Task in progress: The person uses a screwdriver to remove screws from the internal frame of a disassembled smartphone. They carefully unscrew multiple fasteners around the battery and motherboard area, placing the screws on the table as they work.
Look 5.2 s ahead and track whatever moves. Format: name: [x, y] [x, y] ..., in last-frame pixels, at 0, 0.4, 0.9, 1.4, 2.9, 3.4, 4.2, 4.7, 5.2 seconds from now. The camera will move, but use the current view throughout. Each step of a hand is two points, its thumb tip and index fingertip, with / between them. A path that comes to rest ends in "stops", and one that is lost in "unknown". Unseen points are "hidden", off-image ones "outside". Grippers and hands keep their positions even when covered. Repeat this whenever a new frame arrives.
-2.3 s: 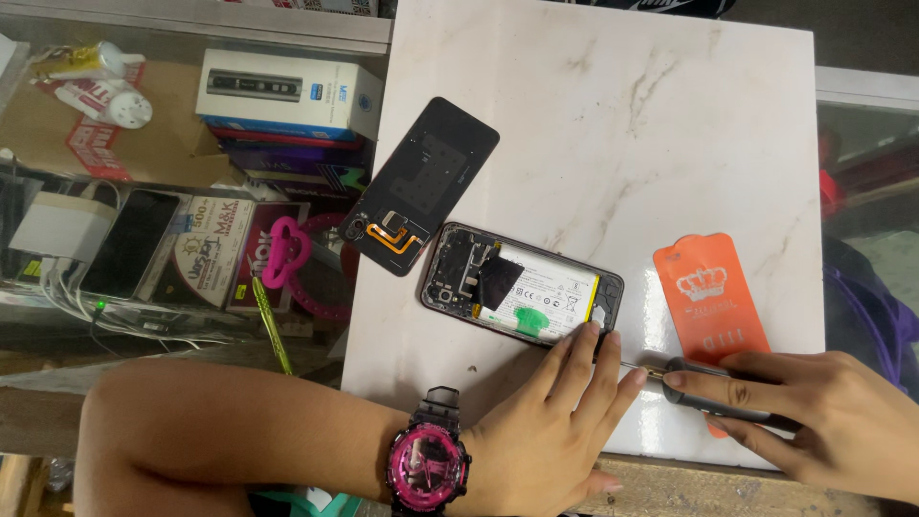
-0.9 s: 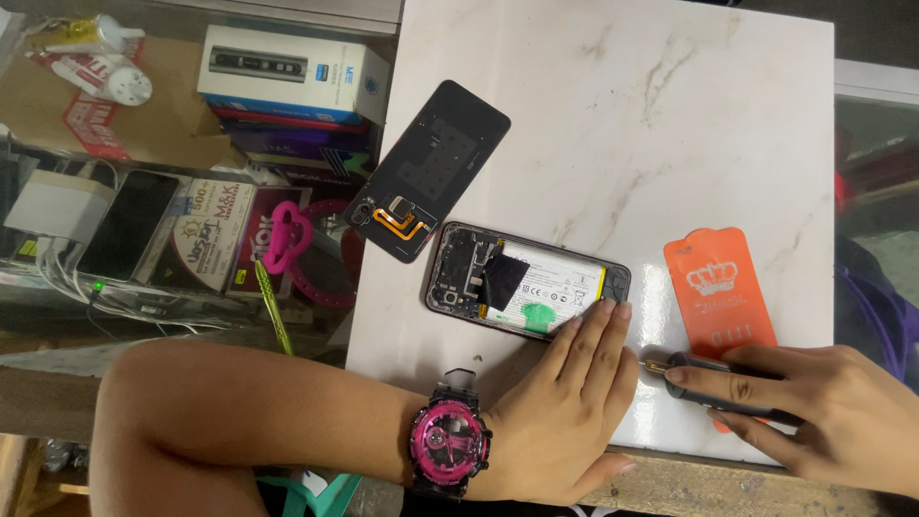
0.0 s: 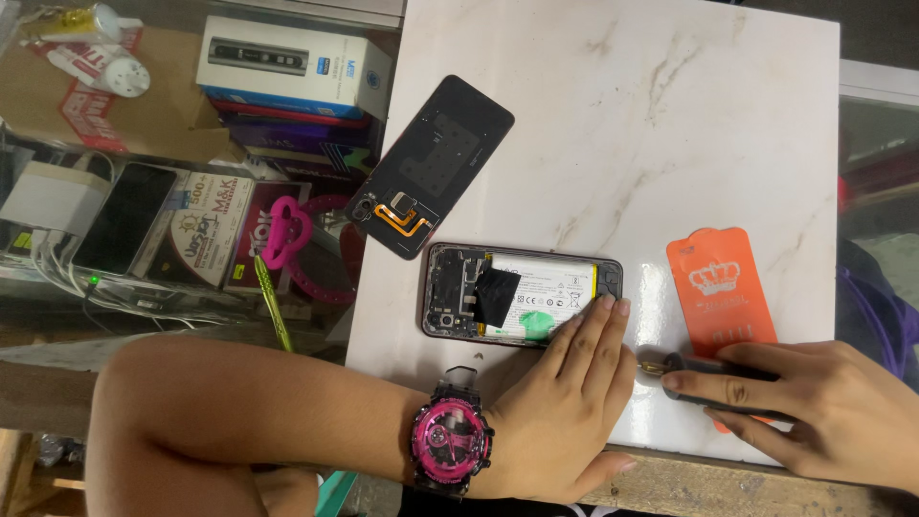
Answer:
opened smartphone with exposed battery: [523, 296] [524, 294] [525, 289] [521, 298] [587, 290] [576, 282] stops
grey electric screwdriver: [718, 386] [714, 389] [720, 386] [766, 469] [743, 391] stops
left hand: [627, 461]/[616, 347] [627, 460]/[614, 351] [614, 413]/[622, 333] [556, 467]/[558, 455] [516, 305]/[572, 241] [616, 499]/[662, 394] [654, 478]/[660, 351] [659, 469]/[653, 349] [660, 463]/[651, 343]
right hand: [723, 418]/[673, 379] [717, 419]/[669, 383] [725, 421]/[683, 384] [794, 491]/[745, 478] [755, 417]/[707, 364] [753, 423]/[703, 366] [755, 428]/[707, 376] stops

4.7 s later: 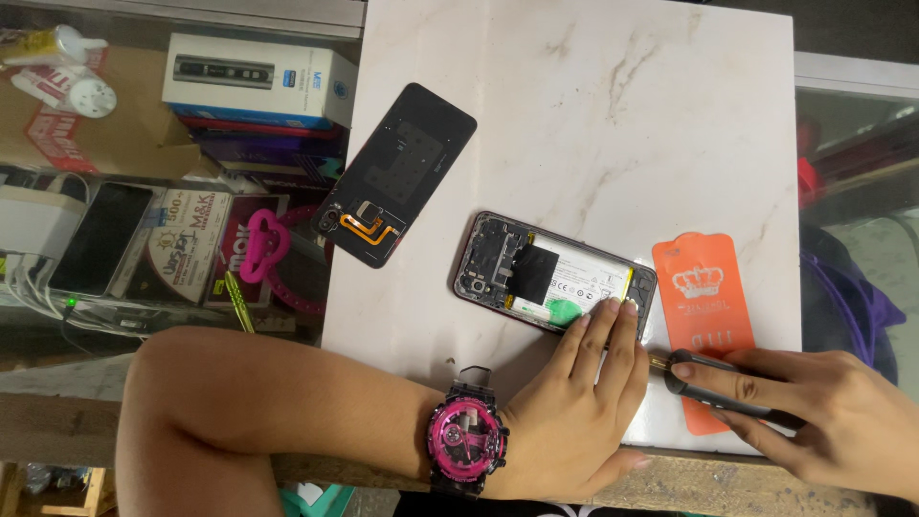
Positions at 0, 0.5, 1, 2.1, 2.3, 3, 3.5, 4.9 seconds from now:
grey electric screwdriver: [721, 388] [720, 387] [716, 390] [713, 386] [713, 386] [712, 387] [712, 387] [698, 384]
left hand: [642, 461]/[631, 343] [643, 455]/[628, 338] [642, 452]/[628, 338] [643, 451]/[631, 335] [644, 452]/[631, 336] [641, 449]/[631, 336] [642, 449]/[633, 344] [637, 444]/[655, 327]
right hand: [735, 416]/[686, 368] [733, 415]/[684, 367] [726, 419]/[678, 371] [723, 416]/[682, 368] [723, 415]/[680, 368] [722, 415]/[676, 367] [723, 416]/[681, 373] [696, 411]/[653, 371]

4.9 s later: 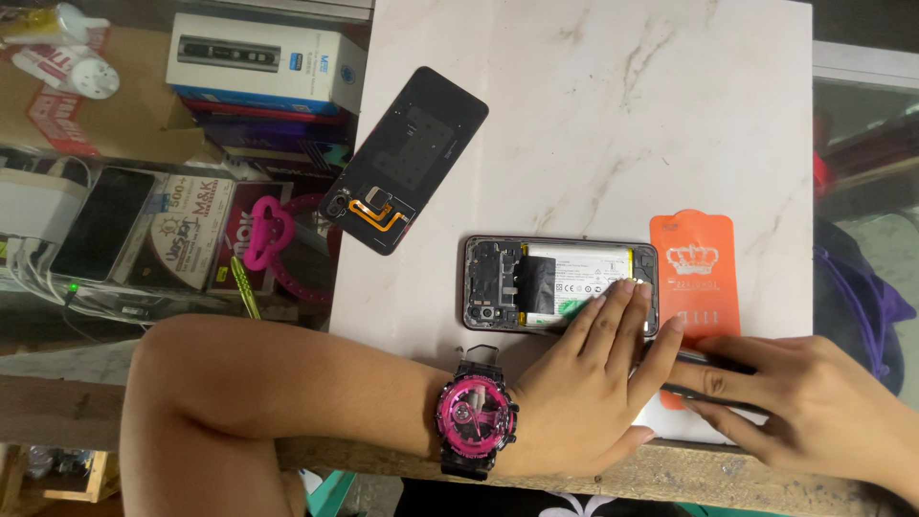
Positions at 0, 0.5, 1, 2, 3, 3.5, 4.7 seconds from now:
grey electric screwdriver: [708, 381] [704, 379] [702, 383] [700, 387] [688, 377] [671, 382] [673, 386]
left hand: [645, 440]/[667, 323] [641, 437]/[673, 323] [638, 432]/[673, 325] [640, 446]/[678, 322] [488, 333]/[513, 205] [488, 330]/[502, 210] [488, 324]/[500, 207]
right hand: [705, 408]/[662, 367] [709, 406]/[665, 365] [706, 409]/[660, 374] [708, 416]/[661, 384] [699, 412]/[643, 362] [681, 424]/[627, 370] [684, 427]/[629, 372]

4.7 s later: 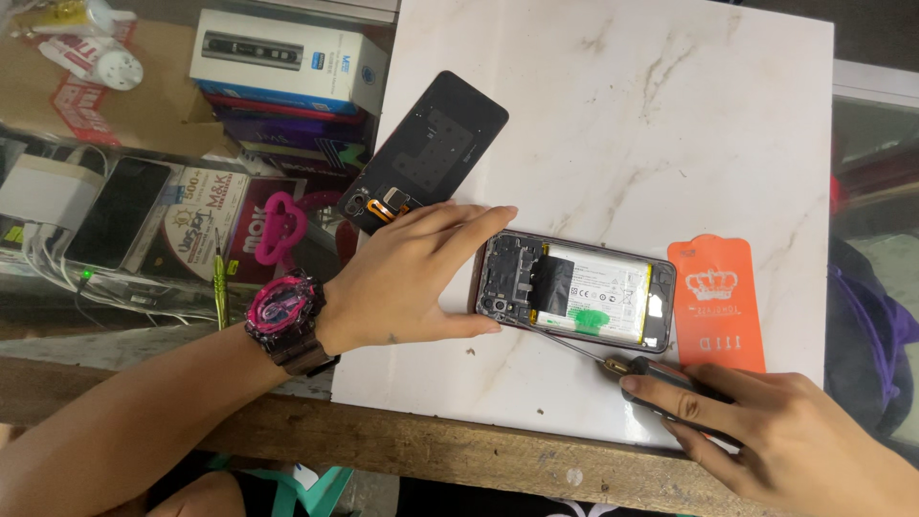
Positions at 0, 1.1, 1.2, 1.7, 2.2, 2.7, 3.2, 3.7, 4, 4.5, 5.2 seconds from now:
grey electric screwdriver: [678, 398] [673, 406] [677, 408] [713, 409] [776, 435] [833, 458] [733, 450] [752, 464] [762, 464] stops
left hand: [492, 327]/[508, 210] [500, 324]/[521, 254] [502, 329]/[523, 281] [505, 334]/[523, 300] [505, 330]/[521, 301] [511, 346]/[536, 296] [528, 407]/[536, 390] [521, 424]/[521, 409] [528, 435]/[520, 413] [527, 431]/[522, 417] [512, 417]/[512, 417]
right hand: [687, 439]/[633, 381] [681, 442]/[630, 375] [680, 442]/[631, 372] [713, 442]/[660, 373] [747, 470]/[692, 397] [800, 487]/[741, 424] [749, 488]/[693, 425] [781, 498]/[724, 441] [793, 500]/[730, 440] [802, 499]/[740, 438] [804, 497]/[737, 435]

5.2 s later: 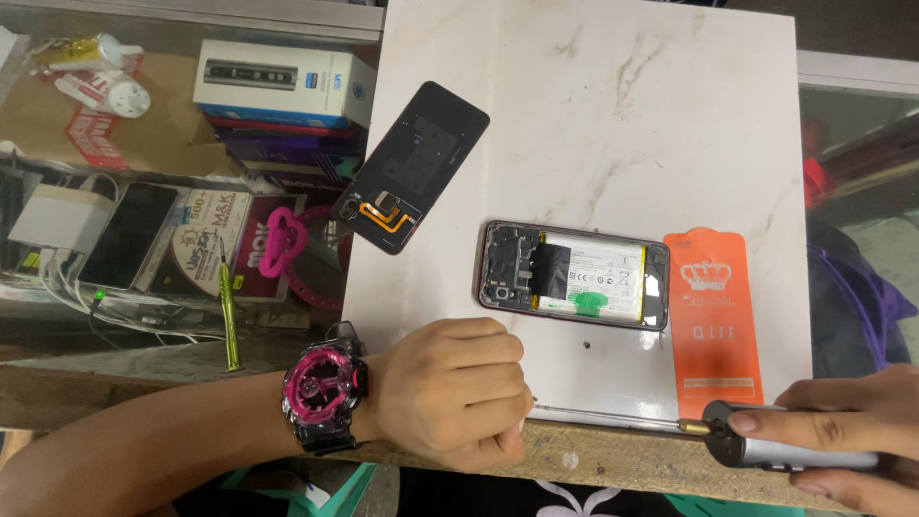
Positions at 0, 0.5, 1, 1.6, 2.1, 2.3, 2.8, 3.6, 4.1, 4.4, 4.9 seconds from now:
grey electric screwdriver: [765, 441] [770, 439] [812, 434] [742, 412] [734, 425] [734, 429] [742, 439] [755, 425] [768, 401] [742, 415] [703, 419]
left hand: [505, 405]/[504, 405] [499, 404]/[488, 407] [464, 383]/[446, 384] [524, 384]/[539, 355] [517, 416]/[519, 390] [519, 417]/[513, 395] [512, 426]/[511, 411] [519, 395]/[522, 385] [525, 385]/[532, 355] [518, 372]/[528, 345] [501, 341]/[509, 318]
right hand: [806, 479]/[736, 420] [811, 476]/[738, 420] [829, 459]/[772, 411] [765, 452]/[696, 386] [765, 467]/[697, 407] [767, 472]/[694, 411] [780, 484]/[704, 423] [792, 460]/[729, 400] [804, 436]/[750, 374] [763, 454]/[710, 385] [718, 461]/[677, 388]

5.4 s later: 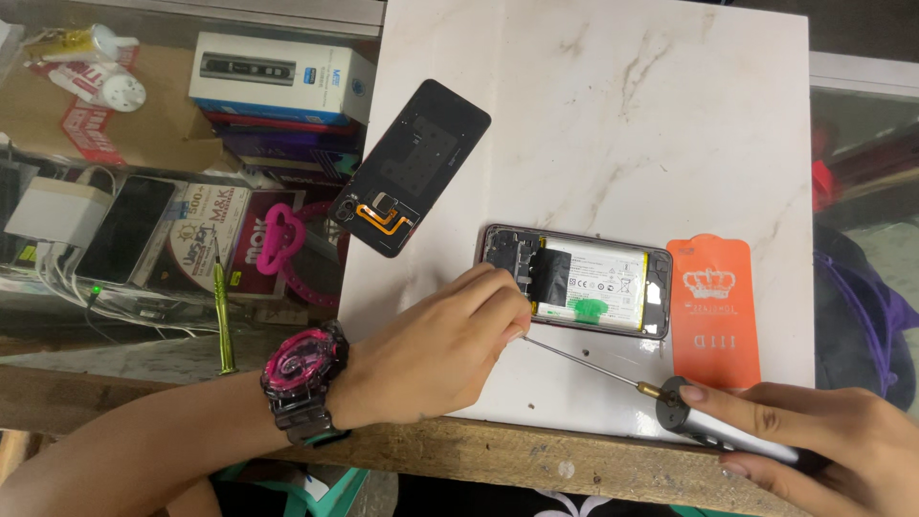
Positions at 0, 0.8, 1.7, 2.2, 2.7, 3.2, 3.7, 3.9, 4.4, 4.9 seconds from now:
grey electric screwdriver: [719, 427] [720, 428] [764, 405] [737, 422] [744, 424] [744, 427] [763, 420] [769, 405] [735, 425] [742, 434]
left hand: [507, 340]/[514, 330] [511, 357]/[521, 339] [517, 363]/[518, 342] [516, 361]/[526, 340] [518, 362]/[517, 348] [521, 371]/[523, 358] [498, 342]/[503, 331] [501, 325]/[505, 320] [528, 369]/[538, 339] [522, 402]/[515, 382]
right hand: [734, 469]/[684, 393] [738, 469]/[695, 398] [791, 444]/[752, 370] [763, 468]/[712, 387] [771, 464]/[720, 387] [771, 465]/[720, 391] [792, 459]/[739, 385] [786, 447]/[746, 363] [759, 467]/[710, 395] [767, 473]/[720, 411]

